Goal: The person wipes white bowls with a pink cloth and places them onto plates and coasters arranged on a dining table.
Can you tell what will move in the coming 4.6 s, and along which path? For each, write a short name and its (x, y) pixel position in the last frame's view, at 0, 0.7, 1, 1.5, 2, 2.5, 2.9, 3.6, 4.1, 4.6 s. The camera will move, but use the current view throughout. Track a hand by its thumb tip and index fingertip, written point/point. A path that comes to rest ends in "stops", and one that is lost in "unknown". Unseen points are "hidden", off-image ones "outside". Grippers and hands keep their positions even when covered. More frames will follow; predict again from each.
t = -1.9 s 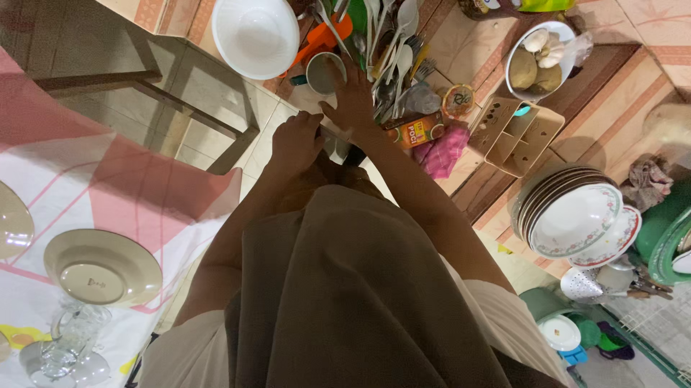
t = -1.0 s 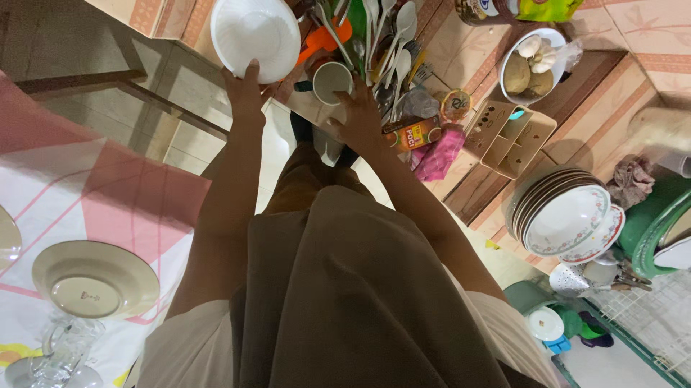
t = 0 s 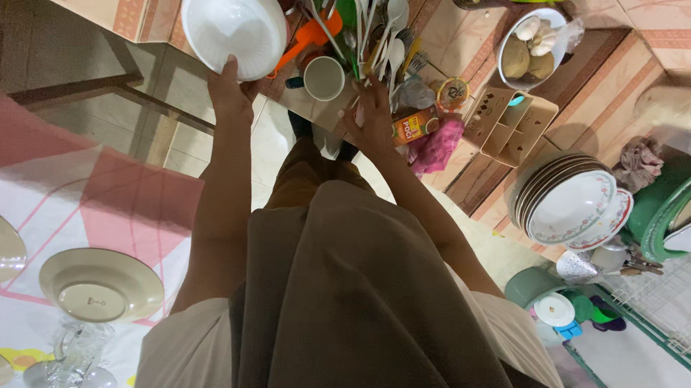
white plastic bowl: (233, 33) (233, 30) (240, 26) (249, 47) (358, 123) (371, 195) (334, 218) (249, 210) (236, 190) (276, 179)
pink cloth: (436, 145) (441, 145) (439, 150) (432, 167) (426, 174) (361, 182) (344, 171) (316, 171) (356, 143) (435, 139)
left hand: (230, 58)/(223, 50) (240, 68)/(221, 52) (245, 56)/(226, 43) (219, 62)/(225, 56) (341, 146)/(325, 119) (345, 228)/(343, 198) (318, 257)/(312, 225) (219, 249)/(236, 227) (231, 239)/(226, 219) (268, 227)/(262, 208)
right hand: (343, 111)/(355, 80) (415, 157)/(447, 146) (415, 165)/(443, 149) (423, 174)/(445, 160) (443, 211)/(449, 182) (363, 235)/(359, 212) (334, 238)/(328, 212) (283, 224)/(276, 197) (355, 184)/(358, 164) (446, 168)/(458, 169)

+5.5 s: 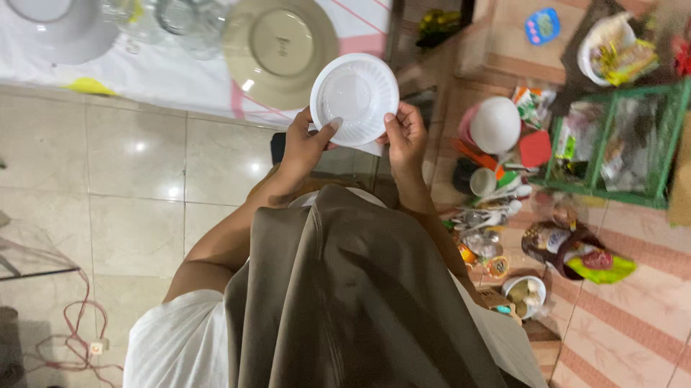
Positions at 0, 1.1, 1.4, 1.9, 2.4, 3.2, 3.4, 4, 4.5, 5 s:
white plastic bowl: (354, 99) (496, 144) stops
white plastic bowl: (496, 124) (496, 124) (496, 124) (496, 124) (496, 124) (496, 124) (582, 97) (610, 112) outside (655, 162)
pink cloth: hidden (467, 262) (467, 262) (467, 262) (467, 262) (452, 247) (452, 249) (500, 242) (538, 187) (502, 156)
left hand: (335, 119)/(328, 109) (238, 65)/(251, 69) (299, 93)/(305, 95) (414, 142)/(417, 142) (478, 207)/(476, 206) (524, 116)/(543, 92) (515, 113)/(531, 94) (549, 102)/(551, 100) (599, 135)/(596, 136) (567, 126)/(575, 128)
right hand: (390, 111)/(390, 102) (344, 41)/(349, 30) (374, 42)/(379, 32) (469, 148)/(471, 141) (500, 241)/(509, 244) (509, 244)/(508, 252) (507, 251)/(511, 255) (550, 252)/(564, 256) (615, 217)/(647, 225) (585, 189)/(621, 175)

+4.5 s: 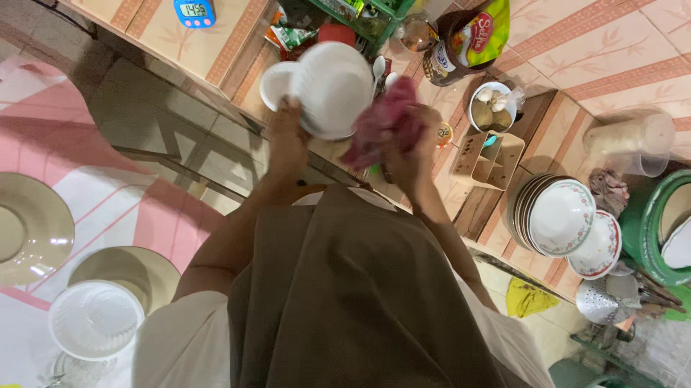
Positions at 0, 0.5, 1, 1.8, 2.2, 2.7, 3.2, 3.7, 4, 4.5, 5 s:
white plastic bowl: (334, 88) (291, 105) (329, 143) (339, 137) (316, 147) (308, 148) (313, 145) (325, 141) (340, 143) (310, 200) (245, 267)
pink cloth: (385, 123) (331, 142) (361, 115) (350, 185) (337, 167) (327, 133) (324, 144) (370, 191) (415, 206) (406, 197) (406, 197)
left hand: (288, 101)/(298, 98) (268, 123)/(279, 113) (325, 155)/(326, 150) (282, 118)/(319, 110) (322, 152)/(298, 109) (311, 151)/(307, 113) (319, 154)/(311, 107) (327, 153)/(311, 109) (318, 141)/(324, 109) (276, 190)/(304, 171) (206, 274)/(230, 247)
right hand: (388, 132)/(408, 112) (334, 148)/(330, 113) (361, 102)/(362, 76) (395, 133)/(347, 133) (320, 186)/(316, 143) (318, 154)/(312, 134) (317, 152)/(317, 127) (375, 185)/(362, 170) (411, 202)/(416, 191) (361, 174)/(358, 164) (269, 235)/(264, 225)

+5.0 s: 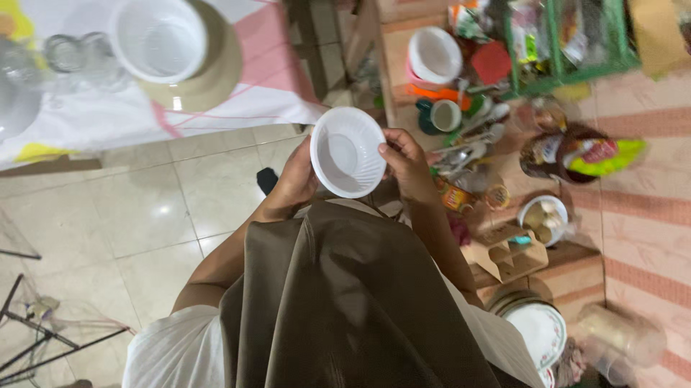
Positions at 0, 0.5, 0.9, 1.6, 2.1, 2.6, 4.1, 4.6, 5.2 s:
white plastic bowl: (349, 152) (227, 61) outside outside outside outside stops
white plastic bowl: (435, 55) (435, 55) (435, 55) (435, 55) (435, 55) (435, 55) (435, 55) (435, 55) (365, 12)
left hand: (310, 128)/(337, 126) (169, 64)/(195, 59) outside outside outside outside (376, 40)/outside (374, 44)/(380, 0) (354, 32)/(366, 20)
right hand: (381, 146)/(378, 135) (276, 63)/(283, 63) outside outside outside outside (400, 40)/(418, 28) (389, 52)/(418, 37) (360, 73)/(380, 55)

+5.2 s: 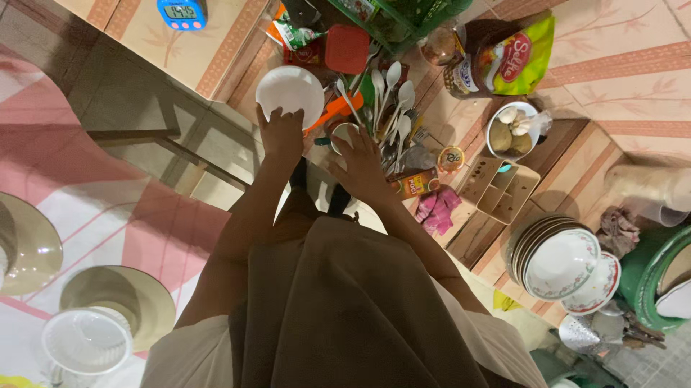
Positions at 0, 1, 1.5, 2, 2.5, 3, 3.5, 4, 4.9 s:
white plastic bowl: (289, 97) (361, 149) (389, 188) (384, 206) (370, 218) (376, 233) (375, 206) (359, 203) (332, 228)
pink cloth: (437, 209) (437, 209) (449, 233) (432, 237) (387, 225) (395, 210) (380, 254) (380, 239) (331, 231)
left hand: (296, 126)/(297, 109) (335, 153)/(333, 152) (352, 170)/(357, 161) (360, 184)/(367, 176) (344, 192)/(362, 183) (366, 220)/(367, 222) (373, 225)/(374, 217) (354, 266)/(331, 232) (316, 207)/(342, 193)
right hand: (330, 165)/(334, 135) (388, 215)/(393, 201) (421, 223)/(448, 211) (433, 228)/(457, 219) (378, 223)/(390, 206) (391, 197)/(399, 176) (394, 218)/(362, 211) (380, 207)/(380, 190) (332, 246)/(324, 223)

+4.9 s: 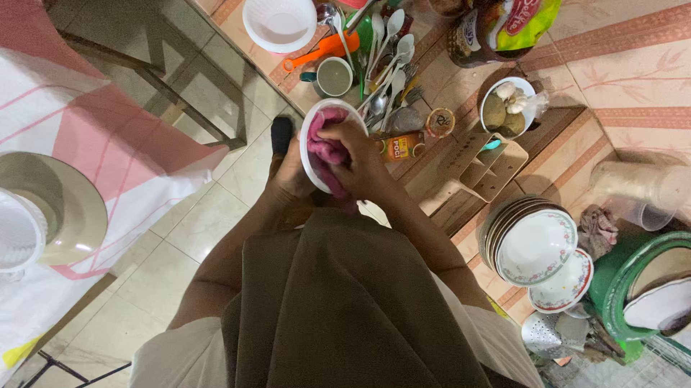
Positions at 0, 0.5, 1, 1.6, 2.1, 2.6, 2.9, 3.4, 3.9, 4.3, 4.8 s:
white plastic bowl: (328, 143) (338, 155) (321, 143) (308, 187) (175, 241) (48, 298) (16, 290) outside outside outside outside
pink cloth: (327, 145) (354, 187) (415, 197) (430, 194) stops
left hand: (310, 128)/(337, 125) (344, 162)/(341, 120) (326, 140)/(318, 108) (265, 166)/(300, 158) (139, 280)/(152, 242) (18, 352)/(21, 316) (2, 331)/(15, 300) outside outside outside outside
right hand: (326, 163)/(321, 133) (339, 168)/(340, 138) (407, 187)/(408, 181) (328, 177)/(325, 160) (198, 220)/(189, 197) (77, 269)/(64, 253) (28, 271)/(19, 250) outside outside outside outside

